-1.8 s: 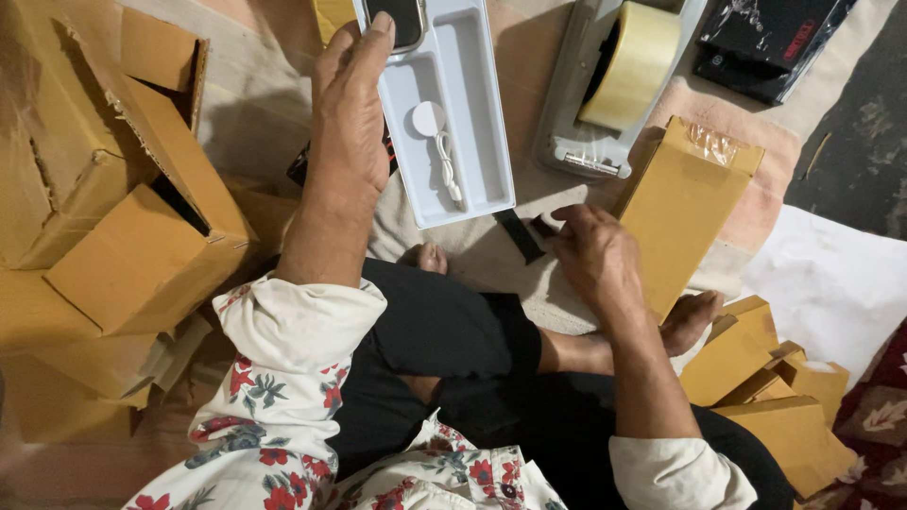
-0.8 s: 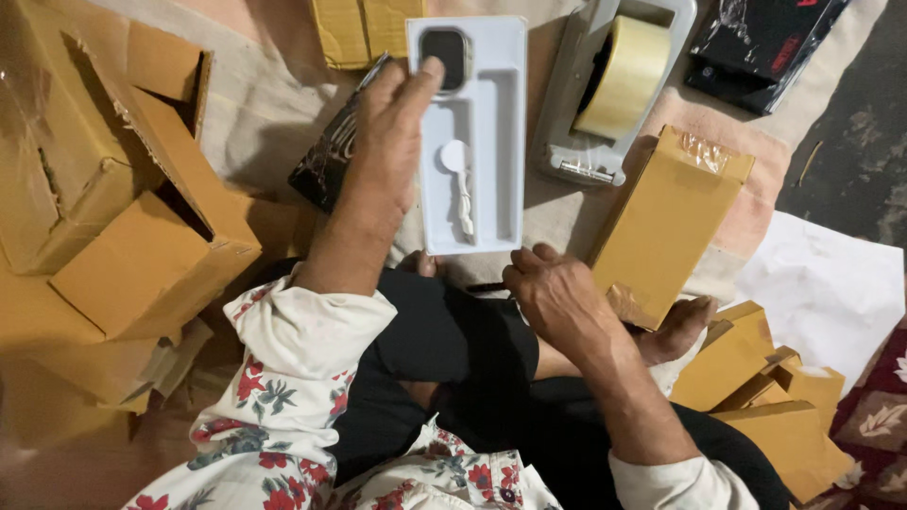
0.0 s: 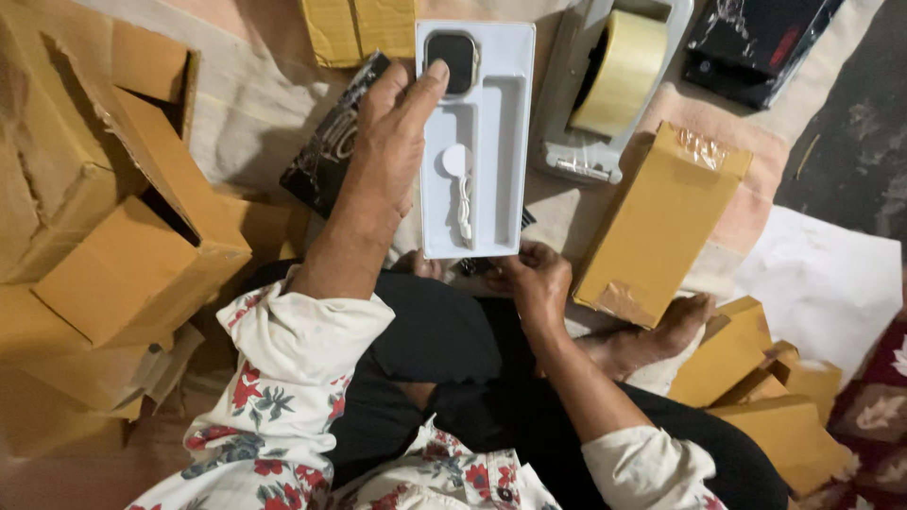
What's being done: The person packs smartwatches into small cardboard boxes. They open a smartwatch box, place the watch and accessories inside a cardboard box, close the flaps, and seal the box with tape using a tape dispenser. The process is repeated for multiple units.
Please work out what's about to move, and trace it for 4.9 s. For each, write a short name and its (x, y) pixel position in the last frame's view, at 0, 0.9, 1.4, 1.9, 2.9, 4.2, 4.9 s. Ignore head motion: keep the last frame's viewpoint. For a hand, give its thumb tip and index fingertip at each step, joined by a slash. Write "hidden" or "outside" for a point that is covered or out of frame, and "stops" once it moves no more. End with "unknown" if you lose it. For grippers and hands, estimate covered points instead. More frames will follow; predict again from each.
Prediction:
white tray with smartwatch and charger: (473, 139) (473, 145) (474, 144) (470, 146) (533, 205) (470, 142) (539, 213)
black watch straps: (489, 262) (515, 244) (515, 243) (507, 258) (544, 235) (497, 174) (558, 232)
white QR code leaflet: hidden hidden hidden hidden (439, 137) (614, 256) (531, 221)
left hand: (439, 69)/(449, 76) (442, 78)/(456, 78) (443, 79)/(452, 84) (439, 80)/(451, 82) (520, 141)/(526, 149) (430, 67)/(438, 84) (525, 137)/(529, 155)
right hand: (503, 251)/(507, 248) (521, 238)/(533, 233) (516, 234)/(530, 236) (513, 245)/(522, 240) (552, 244)/(564, 234) (600, 296)/(592, 298) (539, 262)/(563, 287)

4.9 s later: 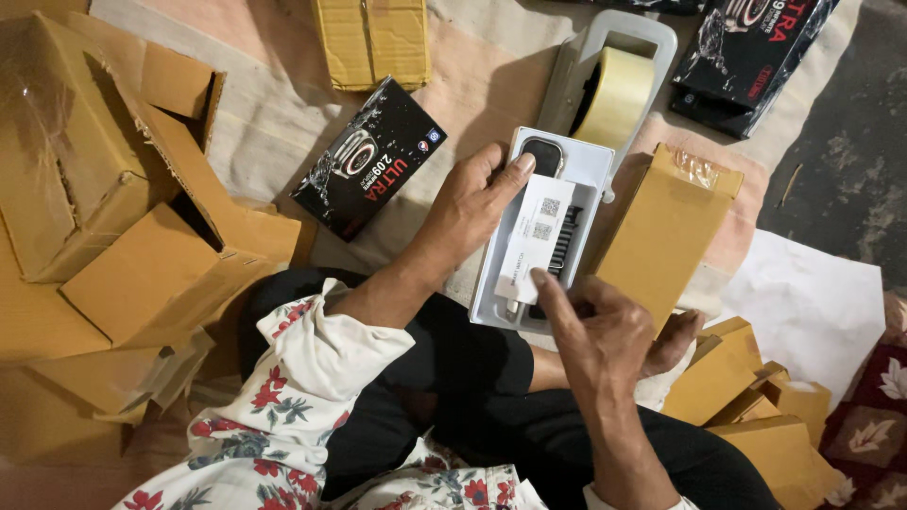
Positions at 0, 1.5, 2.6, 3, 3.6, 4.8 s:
white tray with smartwatch and charger: (543, 231) (543, 250) (592, 237) (591, 258) hidden hidden
black watch straps: (561, 249) (550, 281) (579, 275) (541, 286) hidden hidden
white QR code leaflet: (536, 238) (535, 256) (585, 237) hidden hidden hidden
black ULTRA smartwatch box lid: (368, 159) (368, 159) (560, 195) (632, 225) (627, 234) (516, 223)
left hand: (529, 160)/(533, 176) (561, 208)/(552, 195) (554, 218)/(505, 98) (600, 264)/(571, 135) (587, 328)/(615, 177) (496, 148)/(480, 166)
right hand: (543, 278)/(566, 302) (540, 267)/(543, 237) (586, 247)/(591, 224) (581, 246)/(573, 223) (621, 243)/(587, 210) (513, 256)/(507, 257)

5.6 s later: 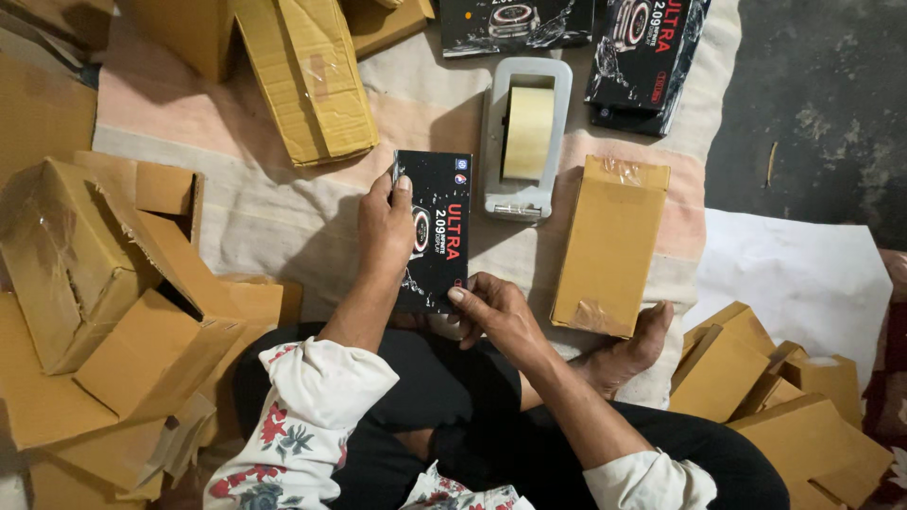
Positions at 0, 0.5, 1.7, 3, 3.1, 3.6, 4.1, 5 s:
small brown cardboard box: (611, 246) (611, 246) (621, 238) (528, 368) (534, 373) (524, 379) (511, 365) (498, 359)
left hand: (405, 177)/(408, 175) (404, 170)/(402, 165) (558, 288)/(544, 285) (545, 310)/(575, 266) (542, 305)/(570, 263) (536, 267)/(555, 231) (530, 273)/(535, 236) (507, 254)/(520, 208)
right hand: (454, 290)/(457, 299) (455, 289)/(453, 290) (560, 258)/(621, 207) (612, 272)/(600, 271) (611, 268)/(595, 270) (602, 262)/(590, 275) (581, 275)/(577, 285) (576, 289)/(565, 244)

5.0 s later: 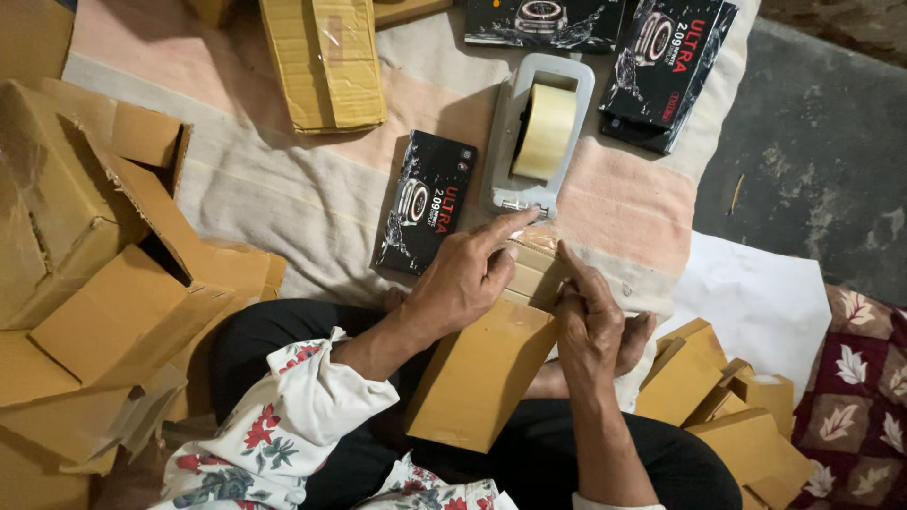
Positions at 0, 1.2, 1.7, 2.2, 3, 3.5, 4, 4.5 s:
black ULTRA smartwatch box lid: (427, 204) (427, 204) (439, 185) (449, 168) (730, 271) (617, 191) (619, 239) (629, 242)
small brown cardboard box: (485, 357) (500, 363) (415, 239) (367, 232) (456, 297) (464, 311) (482, 360) (495, 356)
left hand: (516, 254)/(536, 209) (507, 289)/(556, 261) (376, 157)/(387, 92) (314, 138)/(325, 76) (467, 216)/(527, 167) (482, 211)/(532, 183) (523, 272)/(520, 269) (561, 302)/(572, 231)
right hand: (570, 295)/(568, 249) (581, 300)/(573, 257) (558, 269)/(543, 255) (430, 208)/(461, 203) (720, 304)/(748, 268) (617, 238)/(653, 197) (619, 273)/(655, 201) (618, 279)/(668, 216)

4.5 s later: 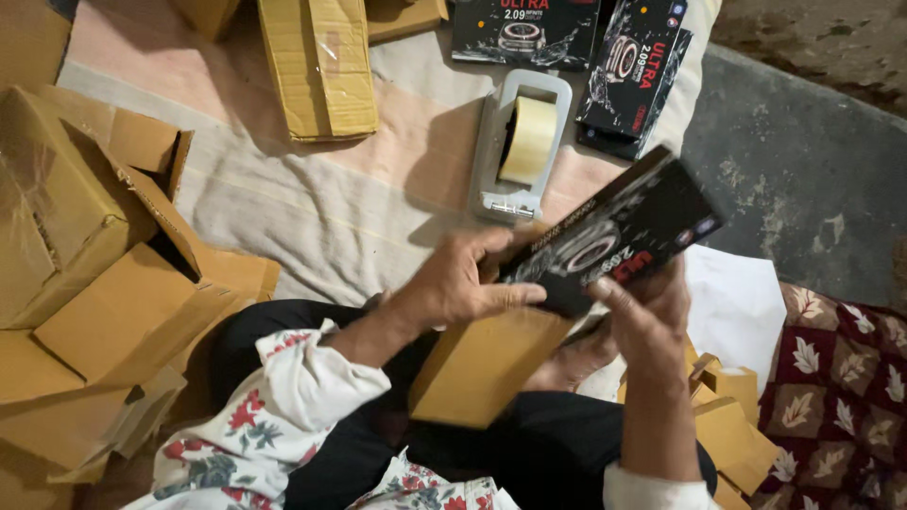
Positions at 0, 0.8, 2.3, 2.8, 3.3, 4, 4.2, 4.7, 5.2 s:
black ULTRA smartwatch box lid: (602, 241) (499, 252) (489, 241) hidden hidden hidden hidden hidden hidden
small brown cardboard box: (485, 354) (513, 244) (482, 292) (481, 294) (498, 307) (496, 286) (440, 259) (402, 264) (409, 256)
left hand: (544, 300)/(550, 235) (525, 265)/(532, 213) (502, 198)/(498, 200) (510, 231)/(510, 224) (494, 279)/(511, 265) (512, 275)/(494, 245) (477, 279)/(482, 233) (457, 261)/(463, 252) (456, 278)/(475, 239)
right hand: (594, 279)/(634, 221) (523, 256)/(531, 246) (477, 251)/(512, 230) (490, 241)/(537, 229) (518, 266)/(518, 246) (552, 267)/(546, 245) (564, 206)/(564, 206) (522, 186)/(530, 195) (517, 208)/(518, 226)

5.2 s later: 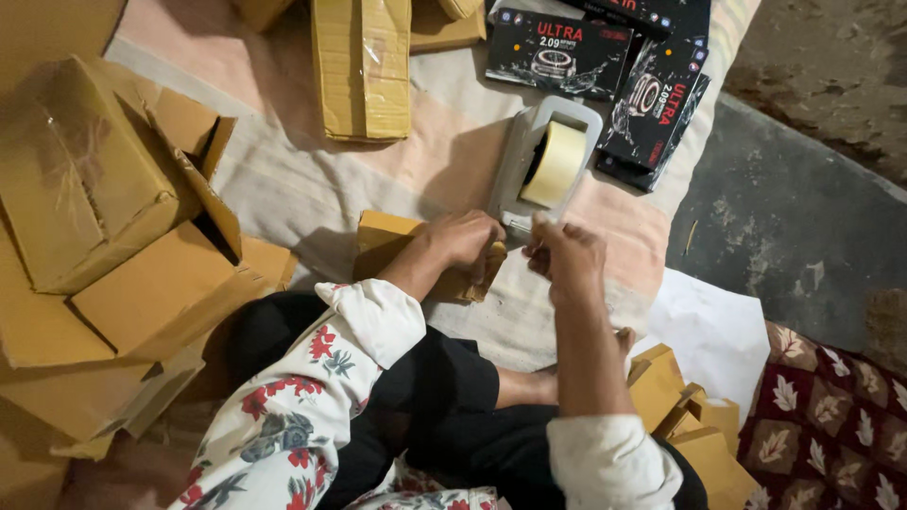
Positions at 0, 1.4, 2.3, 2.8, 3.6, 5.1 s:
small brown cardboard box: (428, 258) (421, 259) (537, 267) (533, 266) (539, 256) (529, 296)
strip of clear tape: (539, 217) (518, 246) (575, 275) (557, 267) (552, 255) hidden
left hand: (472, 282)/(491, 247) (469, 285)/(479, 254) (551, 287)/(545, 246) (545, 283)/(542, 238) (529, 274)/(580, 255) (543, 298)/(503, 264)
right hand: (538, 218)/(536, 236) (512, 253)/(513, 263) (595, 295)/(594, 314) (563, 281)/(569, 300) (548, 269)/(550, 290) (532, 317)/(567, 301)

